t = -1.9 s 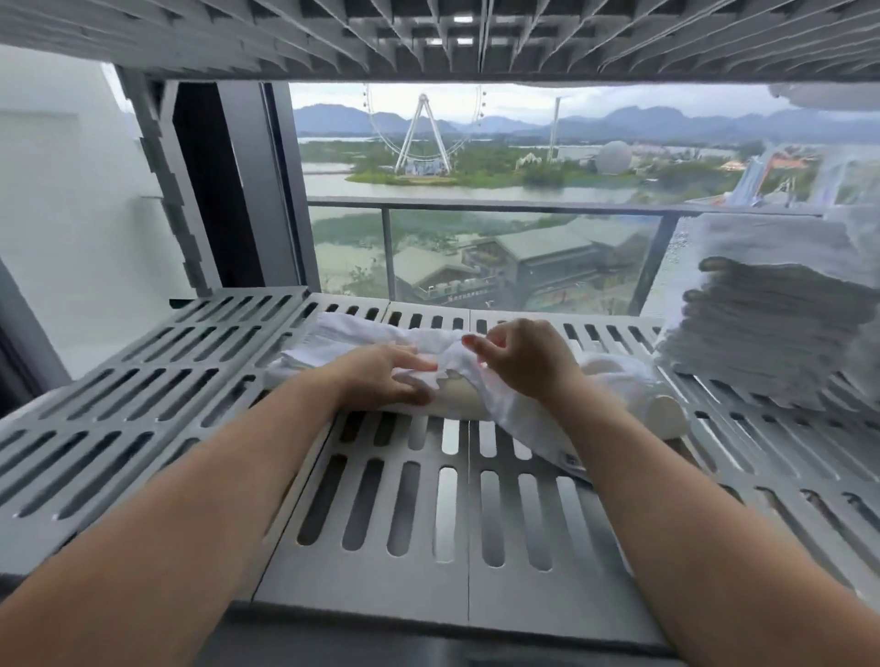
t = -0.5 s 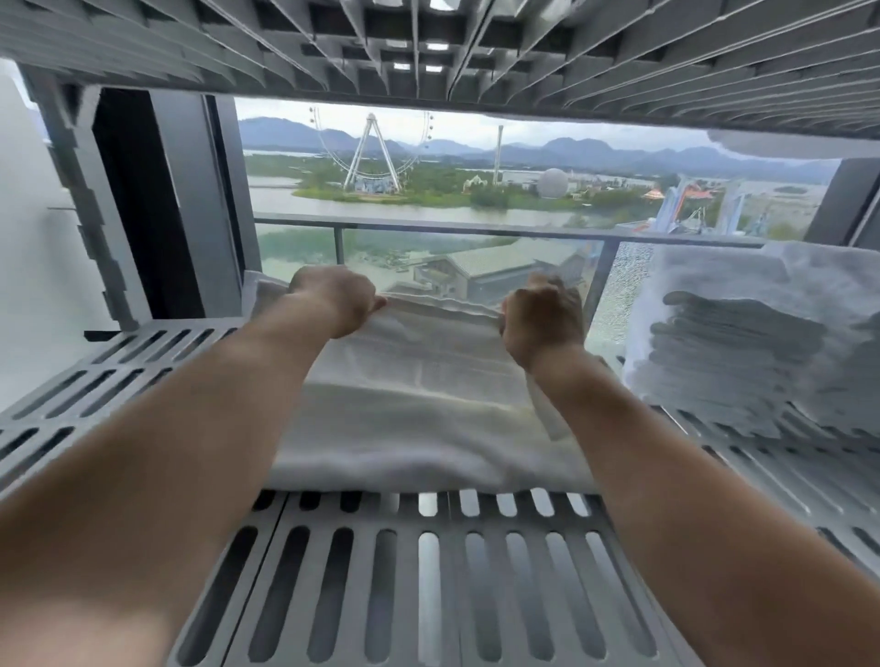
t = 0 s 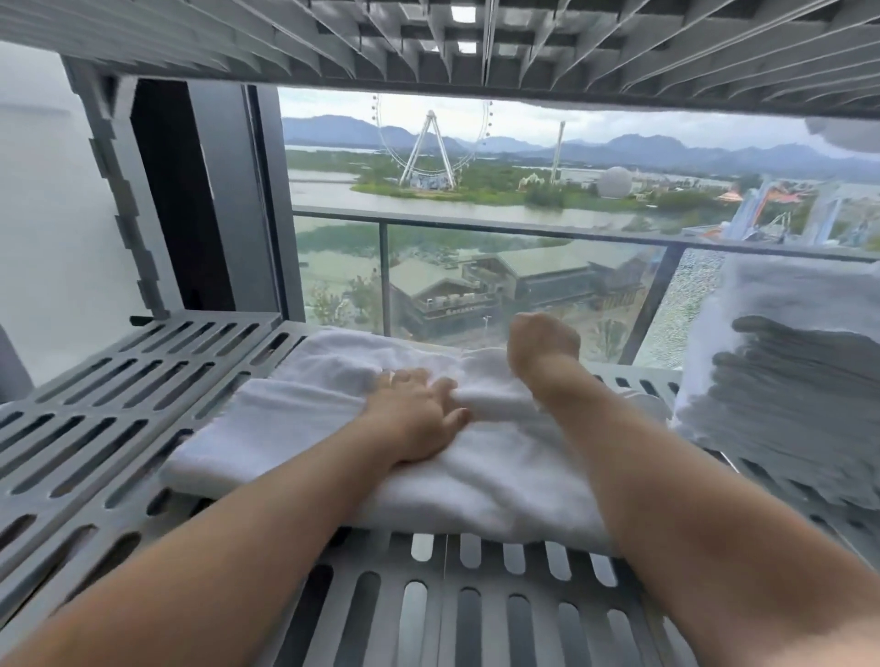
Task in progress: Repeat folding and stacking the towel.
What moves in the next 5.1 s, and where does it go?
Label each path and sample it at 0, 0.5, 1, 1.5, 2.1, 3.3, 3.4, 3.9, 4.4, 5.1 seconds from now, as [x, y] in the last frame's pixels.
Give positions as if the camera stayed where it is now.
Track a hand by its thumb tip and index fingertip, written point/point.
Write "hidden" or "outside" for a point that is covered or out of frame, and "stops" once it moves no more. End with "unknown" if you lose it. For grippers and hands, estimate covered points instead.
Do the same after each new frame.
white towel: [433, 433] [443, 437] [445, 442] [467, 445] [453, 447] [437, 452] [440, 461] [424, 596] [433, 563] [424, 518]
left hand: [468, 411]/[452, 384] [452, 410]/[419, 364] [450, 423]/[413, 384] [415, 351]/[410, 340] [399, 334]/[401, 337] [403, 426]/[386, 418] [400, 426]/[380, 420] [389, 560]/[301, 632] [339, 546]/[315, 558] [358, 409]/[359, 413]
right hand: [534, 338]/[524, 339] [488, 374]/[484, 370] [520, 393]/[520, 383] [568, 363]/[550, 355] [552, 336]/[548, 335] [523, 400]/[546, 432] [535, 409]/[553, 445] [639, 635]/[646, 647] [581, 553]/[581, 569] [518, 427]/[507, 418]

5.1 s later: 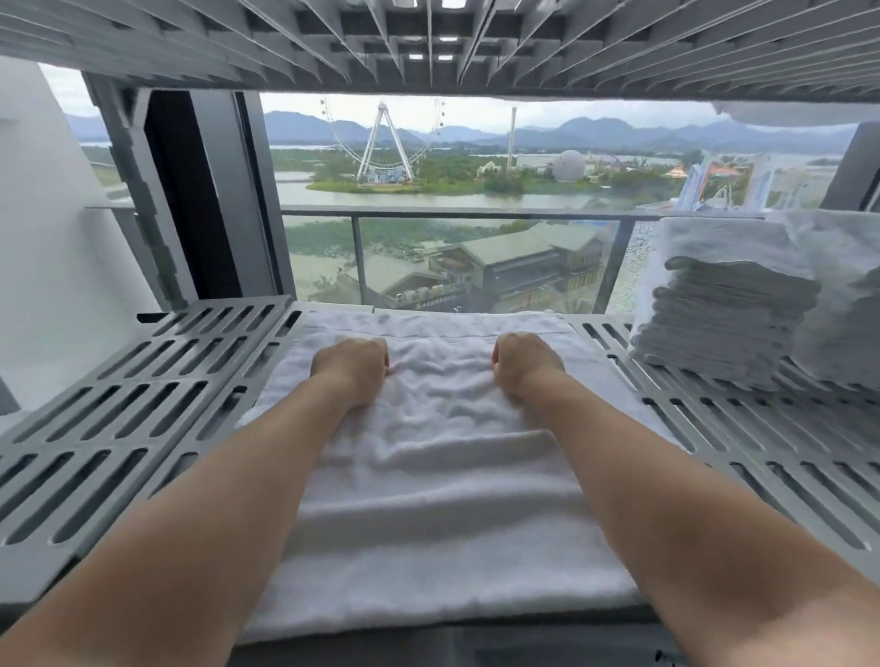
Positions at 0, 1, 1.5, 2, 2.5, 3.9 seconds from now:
white towel: [443, 440] [440, 430] [433, 405] [439, 408] [443, 404] [443, 423]
left hand: [380, 360]/[380, 363] [383, 349]/[374, 342] [372, 321]/[374, 319] [373, 321]/[378, 318] [407, 330]/[390, 314] [443, 353]/[430, 334]
right hand: [510, 361]/[500, 357] [493, 346]/[497, 347] [475, 323]/[479, 325] [482, 320]/[481, 322] [478, 327]/[476, 317] [536, 339]/[537, 335]

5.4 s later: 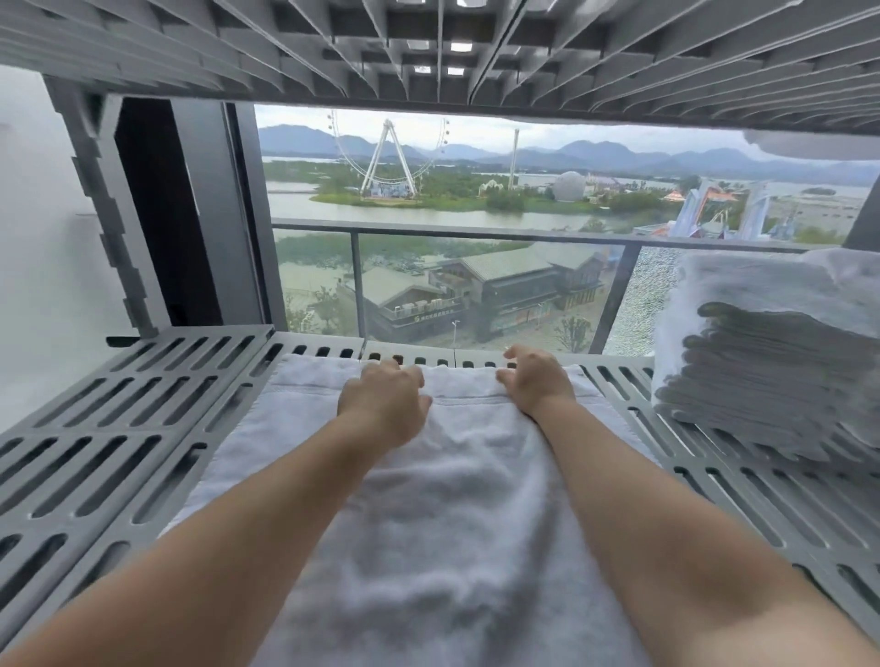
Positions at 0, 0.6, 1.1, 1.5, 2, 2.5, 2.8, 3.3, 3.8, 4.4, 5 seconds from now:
white towel: [433, 481] [433, 521] [448, 570] outside outside outside [478, 536] [432, 455] [439, 459] [445, 458] [451, 453]
left hand: [427, 390]/[417, 382] [422, 415]/[416, 411] [393, 605]/[389, 554] outside outside outside [276, 481]/[308, 438] [339, 422]/[343, 439] [371, 425]/[356, 436] [380, 411]/[355, 419] [388, 406]/[358, 415]
right hand: [500, 369]/[509, 357] [460, 445]/[463, 439] [467, 578]/[503, 623] outside outside outside [622, 493]/[622, 487] [507, 425]/[534, 451] [526, 426]/[534, 429] [505, 390]/[522, 419] [501, 410]/[523, 441]

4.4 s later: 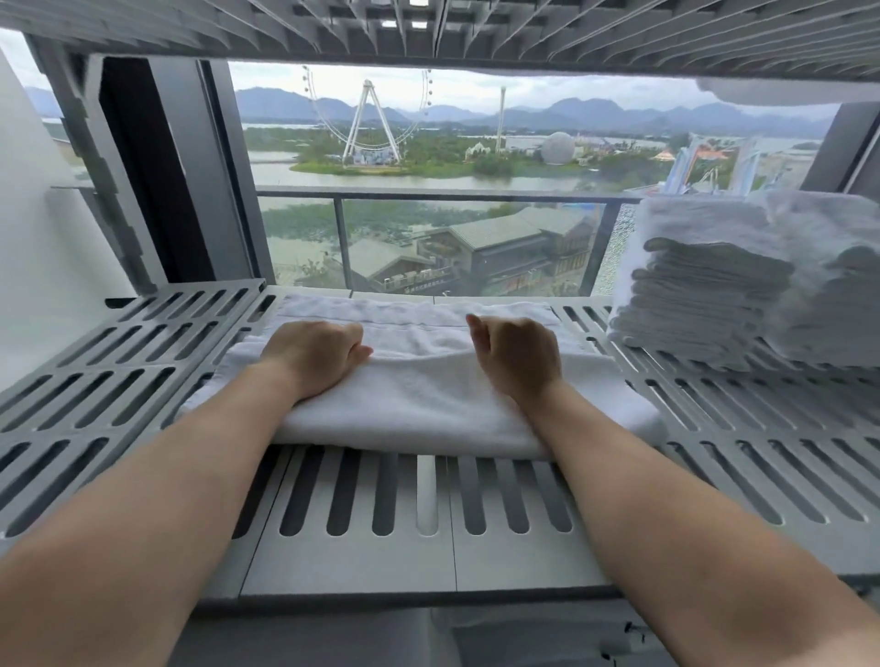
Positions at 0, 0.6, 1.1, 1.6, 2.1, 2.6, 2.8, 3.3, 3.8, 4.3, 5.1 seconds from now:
white towel: [424, 378] [430, 377] [422, 385] [420, 389] [424, 362] [421, 393] [424, 399] [430, 408] [429, 416] [418, 409] [402, 427]
left hand: [366, 342]/[344, 349] [373, 338]/[346, 347] [392, 303]/[382, 290] [377, 299]/[375, 304] [357, 276]/[345, 278] [318, 378]/[319, 375] [306, 396]/[304, 407] [328, 418]/[319, 422] [352, 403]/[314, 429] [497, 381]/[478, 359] [523, 432]/[481, 379]
right hand: [473, 317]/[489, 344] [473, 340]/[492, 364] [464, 298]/[459, 292] [471, 313]/[472, 310] [498, 292]/[497, 293] [542, 377]/[522, 366] [566, 391]/[550, 379] [590, 399]/[575, 391] [562, 395]/[552, 405] [519, 410]/[526, 412] [578, 405]/[581, 424]

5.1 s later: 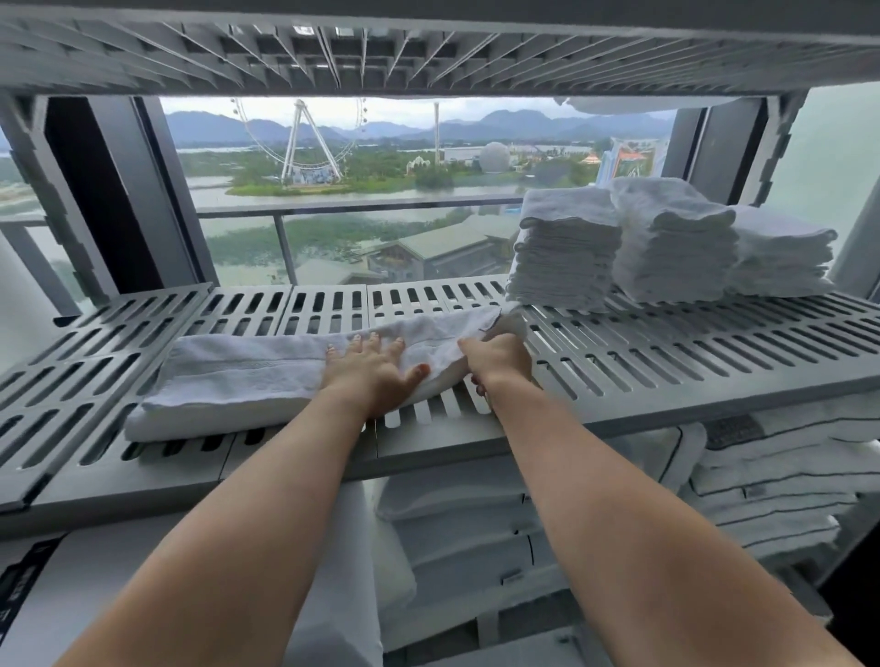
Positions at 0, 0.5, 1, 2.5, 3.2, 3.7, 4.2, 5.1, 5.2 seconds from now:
white towel: [337, 371] [329, 369] [307, 369] [269, 365] [277, 351] [281, 350] [380, 311] [857, 244] [875, 227]
left hand: [427, 361]/[398, 334] [380, 358]/[362, 347] [270, 370]/[263, 356] [245, 320]/[265, 316] [267, 345]/[263, 312] [276, 346]/[268, 317] [371, 305]/[360, 268] [833, 241]/[827, 200] [852, 224]/[844, 184]
right hand: [466, 338]/[472, 354] [421, 318]/[438, 300] [368, 273]/[381, 254] [175, 410]/[168, 395] [299, 343]/[312, 350] [307, 362]/[326, 330] [435, 329]/[439, 283] outside outside

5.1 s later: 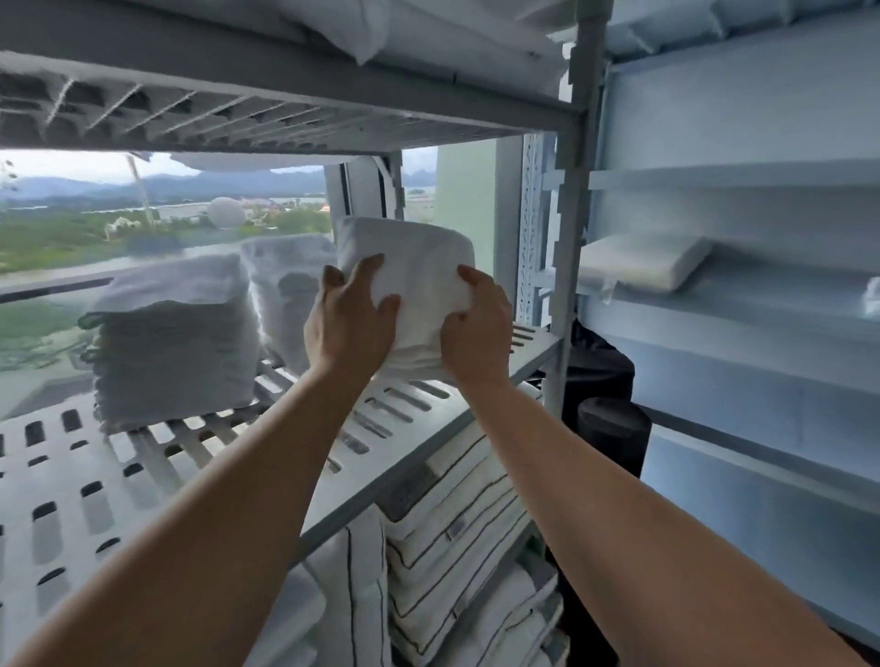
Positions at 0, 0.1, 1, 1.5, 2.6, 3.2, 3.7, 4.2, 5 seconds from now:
white towel: [410, 296] [424, 275] [411, 210] [397, 245] [401, 261] [401, 256] [397, 250] stops
tall stack of folded white towels: [289, 303] [289, 303] [289, 303] [289, 303] [289, 303] [289, 303] [289, 303] [289, 303] [317, 305]
left hand: [394, 295]/[378, 256] [410, 274]/[394, 239] [395, 213]/[385, 188] [392, 251]/[382, 260] [416, 244]/[393, 243] [418, 242]/[389, 242] [390, 229]/[384, 248] [301, 225]/[290, 230] [283, 294]/[283, 310]
right hand: [470, 328]/[466, 273] [481, 305]/[477, 255] [450, 217]/[440, 185] [431, 244]/[419, 233] [432, 277]/[423, 283] [441, 279]/[431, 294] [463, 251]/[446, 254] [367, 259]/[359, 249] [302, 272]/[301, 272]

